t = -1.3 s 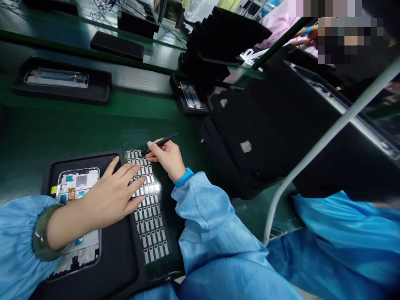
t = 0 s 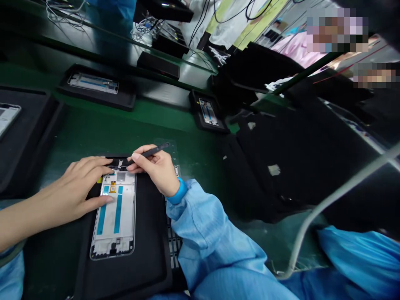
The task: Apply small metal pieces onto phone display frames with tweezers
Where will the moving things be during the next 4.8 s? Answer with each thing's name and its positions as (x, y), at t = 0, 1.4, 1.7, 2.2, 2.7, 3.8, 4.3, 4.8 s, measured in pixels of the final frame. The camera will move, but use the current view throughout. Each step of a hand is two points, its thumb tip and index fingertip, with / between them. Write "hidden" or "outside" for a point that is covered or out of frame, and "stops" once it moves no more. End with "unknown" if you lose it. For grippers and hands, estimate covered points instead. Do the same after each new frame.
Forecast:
black tweezers: (145, 155) (139, 159) (139, 159) (138, 160) (136, 178) (138, 156) (135, 159) (136, 160)
small metal piece with blue film: (120, 166) (112, 171) (112, 172) (112, 172) (113, 174) hidden hidden hidden
left hand: (112, 198)/(112, 174) (112, 200)/(109, 182) (112, 201)/(109, 183) (112, 201)/(109, 182) (112, 200)/(110, 182) (111, 194)/(117, 174) stops
right hand: (131, 152)/(135, 153) (120, 161)/(127, 161) (121, 161)/(127, 161) (120, 164)/(126, 162) (119, 178)/(116, 175) (120, 161)/(123, 159) (119, 163)/(120, 162) (120, 163)/(120, 163)

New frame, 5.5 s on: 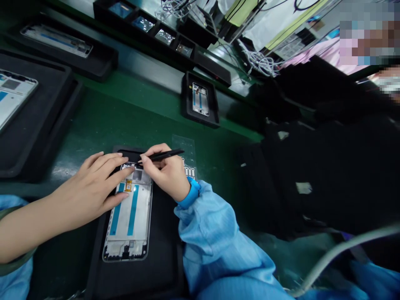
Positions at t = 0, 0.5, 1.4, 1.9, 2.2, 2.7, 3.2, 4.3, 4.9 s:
black tweezers: (160, 156) (158, 158) (149, 153) (189, 82) hidden hidden hidden (204, 157) (205, 156)
black tray with phone display frame: (135, 216) (135, 216) (134, 219) (149, 86) (135, 54) stops
black tray with phone display frame: (200, 99) (200, 99) (200, 99) (200, 99) (197, 85) (208, 97) (152, 192) (129, 226) (129, 226)
left hand: (126, 190)/(133, 171) (127, 191)/(133, 170) (125, 187)/(132, 174) (114, 163)/(119, 140) (119, 164)/(123, 150) (120, 165)/(124, 148) (111, 147)/(112, 127) (180, 215)/(181, 194) (180, 214)/(182, 195)
right hand: (141, 157)/(143, 158) (141, 158)/(142, 159) (151, 154)/(148, 149) (184, 90)/(185, 93) (180, 111)/(184, 105) (198, 119)/(195, 111) (147, 245)/(143, 235) (191, 152)/(193, 157) (192, 151)/(195, 156)

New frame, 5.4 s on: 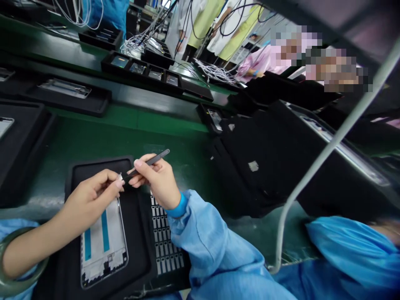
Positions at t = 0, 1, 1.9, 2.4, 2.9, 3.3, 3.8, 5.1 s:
black tweezers: (148, 163) (110, 165) (120, 157) (113, 165) (114, 166) (115, 165) (114, 165) (111, 169)
small metal piece with blue film: (120, 178) (90, 186) hidden hidden hidden hidden hidden hidden
left hand: (122, 179)/(120, 187) (91, 212)/(89, 195) (88, 207)/(98, 194) (89, 209)/(98, 188) (88, 208)/(99, 191) stops
right hand: (134, 159)/(137, 164) (89, 170)/(101, 171) (100, 159)/(109, 159) (95, 171)/(100, 168) (93, 171)/(98, 173) (96, 171)/(100, 167) (96, 172)/(100, 169) (91, 175)/(96, 175)

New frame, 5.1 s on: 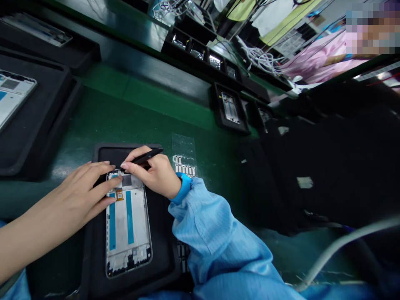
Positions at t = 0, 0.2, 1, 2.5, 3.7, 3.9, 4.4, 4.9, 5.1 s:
black tweezers: (141, 159) (141, 159) (139, 176) (147, 155) (142, 156) (140, 158) (140, 158) (142, 159) (138, 161)
right hand: (120, 163)/(123, 163) (121, 165)/(123, 164) (118, 179)/(117, 178) (126, 157)/(130, 157) (121, 162)/(127, 161) (121, 162)/(125, 163) (122, 160)/(127, 162) (121, 163)/(125, 162) (119, 166)/(121, 164)

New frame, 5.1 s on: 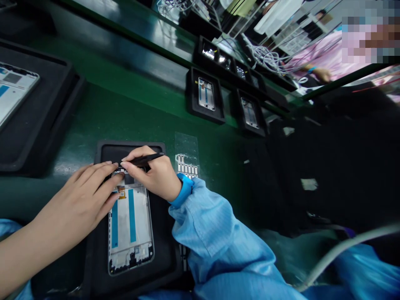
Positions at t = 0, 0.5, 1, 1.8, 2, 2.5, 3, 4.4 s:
black tweezers: (142, 159) (139, 155) (135, 173) (144, 159) (148, 150) (168, 110) hidden (219, 192)
black tray with phone display frame: (132, 218) (132, 218) (132, 218) (132, 218) (133, 222) (134, 167) hidden (158, 37)
black tray with phone display frame: (206, 94) (206, 94) (206, 94) (206, 94) (206, 94) (206, 94) (206, 94) (141, 211)
left hand: (115, 193)/(122, 176) (115, 192)/(121, 175) (116, 193)/(120, 175) (113, 197)/(119, 178) (110, 195)/(118, 175) (100, 176)/(101, 144) (96, 165)/(94, 133) (131, 142)/(127, 134)
right hand: (122, 164)/(125, 162) (121, 159)/(125, 159) (122, 167)/(121, 173) (126, 160)/(126, 161) (131, 151)/(127, 151) (162, 112)/(162, 113) unknown

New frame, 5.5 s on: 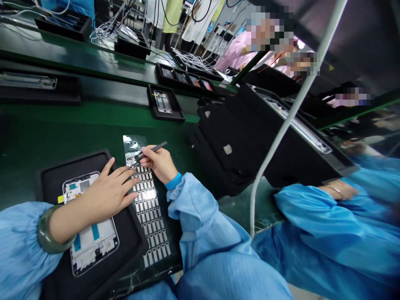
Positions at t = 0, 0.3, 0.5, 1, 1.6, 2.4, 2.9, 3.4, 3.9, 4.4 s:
black tweezers: (151, 151) (141, 153) (123, 155) (93, 155) (93, 158) (94, 159) (91, 161) (97, 157) (93, 162) (96, 160)
small metal piece with blue film: (134, 160) (115, 167) (96, 176) (70, 181) (72, 182) (75, 180) hidden hidden hidden hidden
left hand: (138, 192)/(140, 181) (119, 174)/(118, 177) (102, 180)/(95, 195) (75, 210)/(74, 194) (76, 211)/(75, 194) (77, 205)/(82, 186) (82, 204)/(83, 184) (83, 203)/(83, 183) stops
right hand: (139, 146)/(143, 151) (127, 152)/(130, 155) (103, 162)/(109, 162) (68, 162)/(82, 161) (69, 167)/(81, 165) (71, 169)/(80, 166) (70, 170)/(80, 167) (76, 165)/(81, 158) (79, 168)/(77, 164) (77, 168)/(79, 163)

